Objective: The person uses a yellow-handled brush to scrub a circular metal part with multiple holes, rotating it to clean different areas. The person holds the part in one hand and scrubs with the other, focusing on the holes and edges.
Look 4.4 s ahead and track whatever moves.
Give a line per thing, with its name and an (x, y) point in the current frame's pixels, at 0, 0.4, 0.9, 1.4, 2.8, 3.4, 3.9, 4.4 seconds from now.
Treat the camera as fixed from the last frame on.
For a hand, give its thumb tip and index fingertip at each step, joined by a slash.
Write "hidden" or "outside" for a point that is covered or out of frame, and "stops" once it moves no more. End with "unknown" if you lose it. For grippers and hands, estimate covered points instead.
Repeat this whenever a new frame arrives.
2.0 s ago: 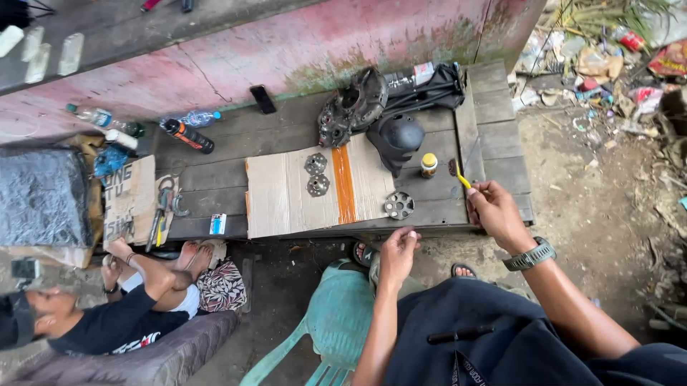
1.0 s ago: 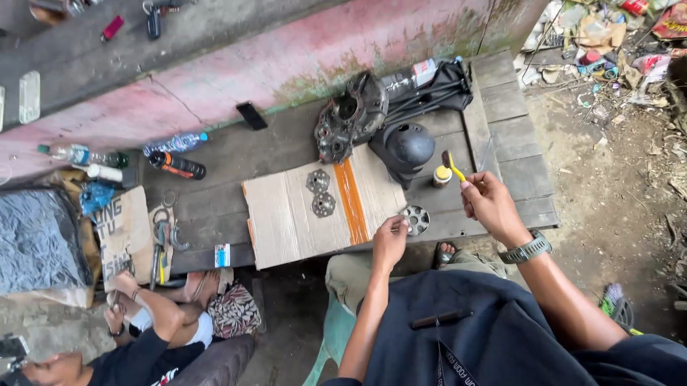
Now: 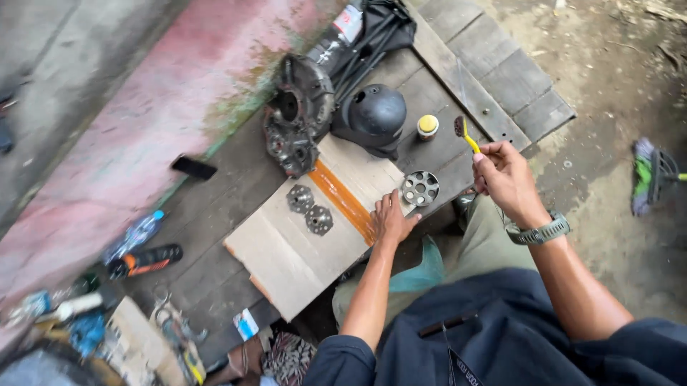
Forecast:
yellow-handled wire brush: (472, 145) (446, 149) (431, 170) (399, 234) (382, 273) (376, 263) (376, 258) (383, 256)
round metal drum with holes: (420, 189) (423, 187) (387, 187) (351, 249) (345, 284) (346, 257) (340, 254) (340, 249)
left hand: (419, 218)/(396, 191) (424, 211)/(410, 164) (399, 209)/(368, 173) (369, 267)/(325, 250) (362, 301)/(320, 283) (362, 275)/(325, 252) (353, 271)/(320, 247) (330, 260)/(327, 238)
right hand: (479, 156)/(478, 150) (450, 157)/(450, 151) (431, 174)/(432, 174) (402, 240)/(401, 234) (387, 279)/(383, 273) (379, 268)/(377, 262) (379, 264)/(377, 258) (386, 261)/(384, 256)

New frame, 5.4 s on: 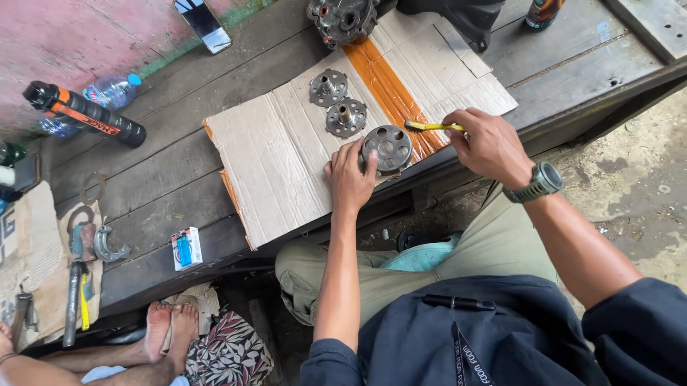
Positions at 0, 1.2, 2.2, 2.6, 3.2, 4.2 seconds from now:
yellow-handled wire brush: (447, 127) (429, 123) (466, 98) (470, 90) (467, 95) (464, 104)
round metal drum with holes: (386, 149) (387, 151) (417, 132) stops
left hand: (376, 153)/(362, 139) (398, 179)/(358, 131) (429, 158)/(391, 111) (419, 141)/(391, 111) (402, 134)/(390, 117) (401, 136)/(394, 123)
right hand: (449, 132)/(447, 128) (416, 131)/(430, 127) (435, 111)/(462, 104) (442, 100)/(469, 95) (437, 106)/(464, 102) (441, 112)/(460, 106)

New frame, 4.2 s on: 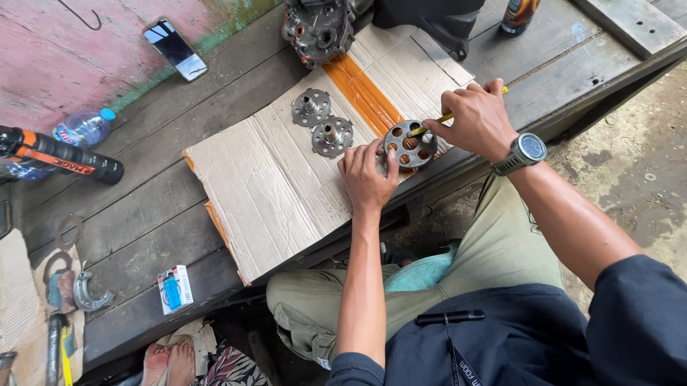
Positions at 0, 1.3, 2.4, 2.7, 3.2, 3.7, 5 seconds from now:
yellow-handled wire brush: (452, 115) (450, 116) (454, 108) (449, 112) (460, 109) (469, 119) (516, 131)
left hand: (392, 153)/(383, 140) (394, 155)/(386, 146) (410, 159)/(392, 148) (409, 159)/(392, 147) (425, 169)/(393, 136) (379, 151)/(378, 158) (385, 156)/(377, 140)
right hand: (429, 124)/(448, 117) (422, 124)/(449, 116) (428, 115)/(457, 112) (420, 124)/(448, 115) (438, 109)/(453, 103) (455, 118)/(463, 113) (517, 137)/(517, 137)

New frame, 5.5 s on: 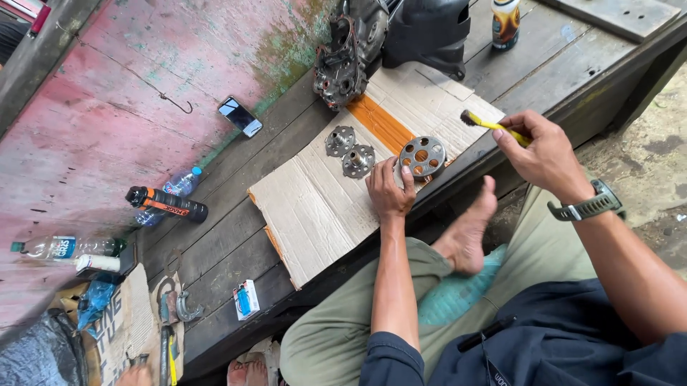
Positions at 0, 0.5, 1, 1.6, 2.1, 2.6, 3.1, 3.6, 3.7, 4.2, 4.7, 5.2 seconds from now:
yellow-handled wire brush: (500, 129) (496, 129) (478, 136) (457, 135) (458, 125) (453, 135) (445, 143) (451, 136) (447, 143) (443, 144) (450, 142) (465, 121)
round metal drum with holes: (422, 157) (420, 156) (419, 159) (416, 158) (419, 158) (416, 160) (415, 161) (405, 170) stops
left hand: (405, 169)/(396, 158) (432, 176)/(400, 146) (430, 180)/(398, 149) (431, 176)/(390, 145) (437, 175)/(394, 146) (435, 178)/(388, 148) (434, 180)/(392, 150) (396, 181)/(371, 156) (397, 180)/(379, 158) (395, 180)/(381, 161) (391, 176)/(381, 162) (426, 190)/(381, 155)
right hand: (497, 133)/(501, 134) (493, 133)/(499, 130) (474, 141)/(481, 137) (449, 138)/(451, 133) (453, 132)/(457, 131) (443, 143)/(449, 143) (438, 152)/(444, 150) (437, 143)/(445, 140) (432, 154)/(441, 150) (428, 155)/(439, 151) (437, 152)/(447, 148) (449, 130)/(457, 127)

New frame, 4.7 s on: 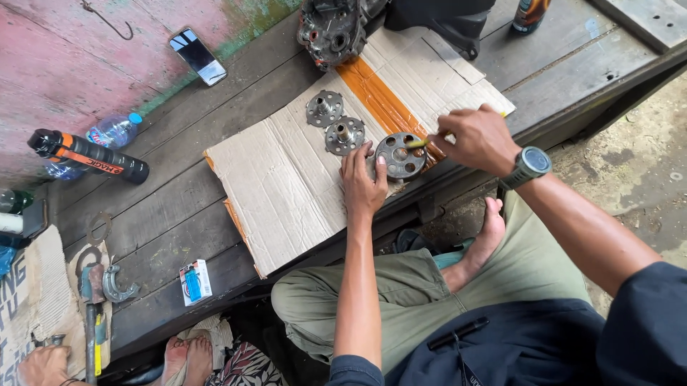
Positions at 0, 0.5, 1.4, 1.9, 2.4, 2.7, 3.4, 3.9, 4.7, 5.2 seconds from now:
yellow-handled wire brush: (451, 132) (472, 111) (459, 148) (441, 163) (430, 180) (426, 180) (425, 183) (424, 164) (424, 169) (425, 183)
left hand: (381, 161)/(372, 143) (420, 183)/(374, 135) (410, 179)/(364, 128) (415, 184)/(377, 134) (385, 153)/(379, 126) (385, 152)/(386, 130) stops
right hand: (435, 140)/(446, 137) (452, 118)/(462, 116) (453, 150)/(459, 145) (447, 171)/(439, 156) (429, 178)/(421, 158) (423, 180)/(417, 158) (421, 183)/(415, 161) (427, 158)/(417, 140) (419, 166)/(414, 145) (421, 181)/(414, 160)

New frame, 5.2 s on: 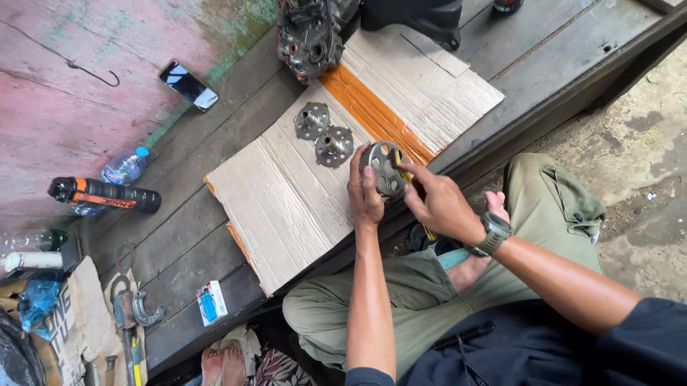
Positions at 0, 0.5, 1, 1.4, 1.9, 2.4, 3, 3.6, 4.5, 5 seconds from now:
yellow-handled wire brush: (413, 190) (411, 174) (412, 175) (411, 181) (409, 180) (410, 182) (392, 190) (396, 205) (413, 214) (412, 219)
round metal drum with holes: (383, 168) (383, 168) (384, 168) (387, 166) (383, 168) (379, 168) (360, 176) (379, 188) (389, 205) (388, 204)
left hand: (366, 167)/(367, 141) (368, 166)/(367, 140) (366, 167)/(364, 138) (376, 169)/(369, 136) (372, 170)/(365, 143) (383, 174)/(368, 140) (363, 182)/(350, 150) (343, 188)/(361, 162) (351, 201)/(372, 176) (350, 201)/(370, 175)
right hand: (408, 189)/(400, 168) (412, 171)/(401, 152) (407, 174)/(399, 152) (409, 179)/(402, 156) (407, 177)/(398, 155) (408, 176)/(398, 155) (390, 188)/(379, 167) (395, 207)/(381, 180) (414, 218)/(401, 190) (414, 227)/(396, 202)

